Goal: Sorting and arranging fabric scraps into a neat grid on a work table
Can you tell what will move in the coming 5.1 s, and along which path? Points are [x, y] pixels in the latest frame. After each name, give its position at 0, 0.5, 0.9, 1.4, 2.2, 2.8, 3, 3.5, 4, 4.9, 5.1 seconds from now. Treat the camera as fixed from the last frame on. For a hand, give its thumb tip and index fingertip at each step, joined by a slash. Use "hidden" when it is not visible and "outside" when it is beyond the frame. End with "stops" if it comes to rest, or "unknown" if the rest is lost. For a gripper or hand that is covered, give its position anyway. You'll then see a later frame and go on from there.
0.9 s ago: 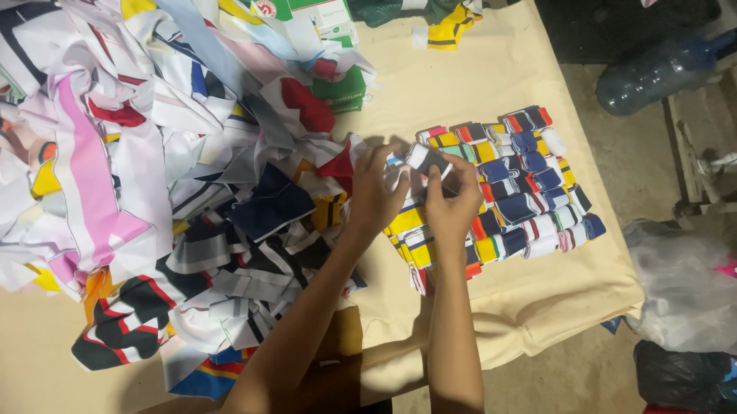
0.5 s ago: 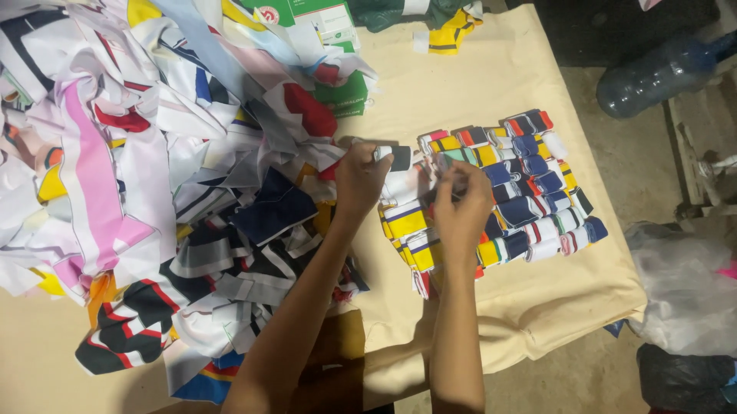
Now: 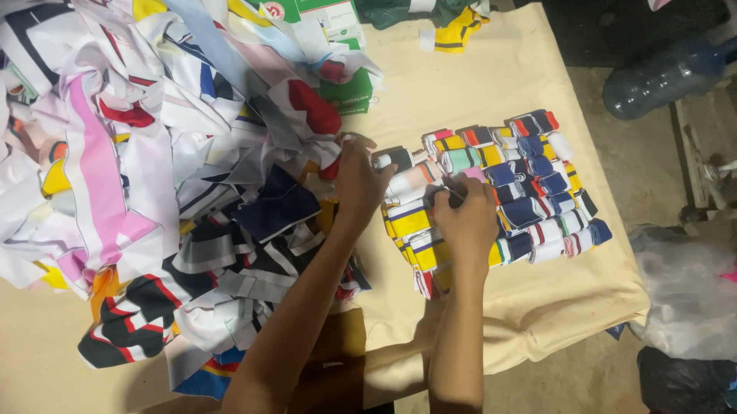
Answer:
folded navy and orange fabric: [435, 204] [437, 204] [438, 208] [454, 196] [415, 172] [411, 178] stops
left hand: [394, 164]/[375, 147] [416, 187]/[411, 168] [415, 189]/[412, 156] [431, 225]/[427, 193] [407, 155]/[401, 154] [399, 170]/[396, 159] [403, 165]/[395, 154] [403, 164]/[395, 156] [400, 155]/[393, 151] [386, 168]/[382, 162] [397, 197]/[388, 187]
right hand: [446, 194]/[458, 186] [449, 204]/[456, 193] [447, 205]/[453, 192] [469, 187]/[473, 182] [433, 169]/[437, 165] [419, 177]/[425, 166] [417, 184]/[423, 168] [414, 187]/[431, 151] [415, 183]/[425, 184] [413, 180]/[425, 157] [418, 172]/[431, 155]

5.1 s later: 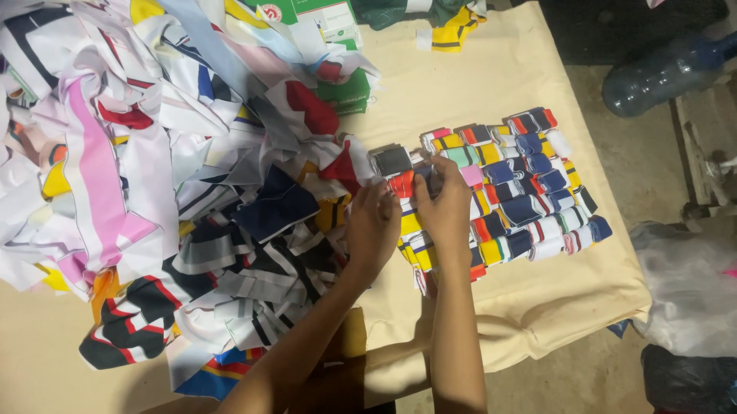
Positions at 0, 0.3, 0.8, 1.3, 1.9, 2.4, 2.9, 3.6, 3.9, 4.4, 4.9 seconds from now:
left hand: [397, 200]/[388, 190] [406, 199]/[395, 186] [400, 206]/[382, 184] [410, 203]/[383, 182] [405, 200]/[376, 179] [403, 201]/[377, 181] [402, 200]/[379, 178] [261, 245]/[256, 231] [248, 238]/[250, 232] [243, 254]/[252, 233] [193, 269]/[223, 236]
right hand: [417, 175]/[430, 158] [425, 173]/[422, 158] [420, 173]/[420, 164] [416, 178]/[421, 171] [442, 177]/[439, 167] [425, 187]/[425, 171] [398, 186]/[396, 187] [277, 253]/[281, 228] [273, 242]/[280, 236] [268, 251]/[263, 246] [264, 264]/[253, 254]

